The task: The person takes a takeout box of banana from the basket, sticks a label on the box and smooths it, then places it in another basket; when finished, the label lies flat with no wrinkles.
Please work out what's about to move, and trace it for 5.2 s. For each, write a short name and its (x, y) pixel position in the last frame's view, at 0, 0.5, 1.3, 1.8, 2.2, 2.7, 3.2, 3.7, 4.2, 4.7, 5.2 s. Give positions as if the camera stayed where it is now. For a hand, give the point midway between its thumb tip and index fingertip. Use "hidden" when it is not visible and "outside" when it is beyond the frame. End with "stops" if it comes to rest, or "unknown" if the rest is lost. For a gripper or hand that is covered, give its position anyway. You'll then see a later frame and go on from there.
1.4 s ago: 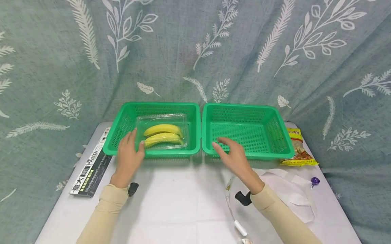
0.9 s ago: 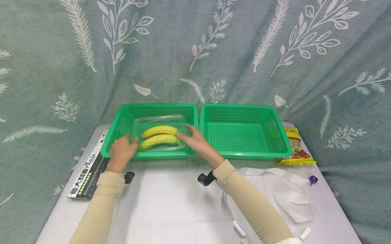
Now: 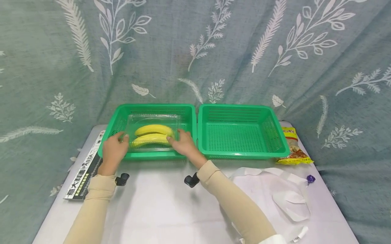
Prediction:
clear plastic box of bananas: (153, 133) (160, 129) (185, 188) (188, 184) (188, 180) stops
left hand: (118, 132) (120, 129) (143, 183) (152, 182) (152, 177) (152, 178) (150, 180) (217, 217) (223, 217) stops
right hand: (167, 132) (181, 128) (209, 187) (209, 184) (209, 179) (209, 180) (217, 199) (228, 228) (229, 220) (230, 225) (231, 219)

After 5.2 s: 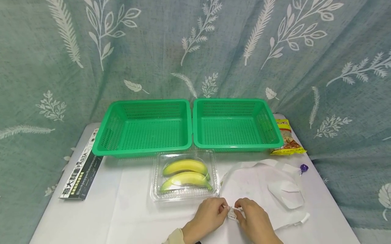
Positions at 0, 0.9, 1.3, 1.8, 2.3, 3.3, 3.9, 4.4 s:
white banana label sticker: (233, 214) (233, 216) (233, 218) (234, 223) (223, 216) (201, 200) (193, 185) (189, 174)
left hand: (220, 209) (220, 209) (220, 208) (221, 207) (213, 210) (193, 201) (183, 184) (179, 178)
right hand: (228, 211) (226, 216) (227, 221) (224, 217) (214, 212) (192, 187) (187, 175) (181, 167)

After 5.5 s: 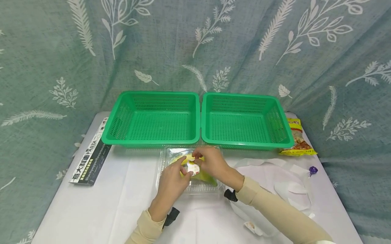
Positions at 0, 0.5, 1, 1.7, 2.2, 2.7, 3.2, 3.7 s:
clear plastic box of bananas: (191, 169) (191, 169) (191, 169) (191, 169) (191, 169) (192, 170) (191, 170) (196, 177)
white banana label sticker: (193, 168) (193, 168) (193, 168) (193, 168) (194, 167) (194, 166) (194, 166) (200, 175)
left hand: (181, 164) (184, 169) (186, 167) (186, 165) (185, 164) (170, 159) (158, 161) (155, 172)
right hand: (186, 159) (186, 158) (189, 163) (187, 170) (187, 182) (202, 170) (211, 166) (220, 173)

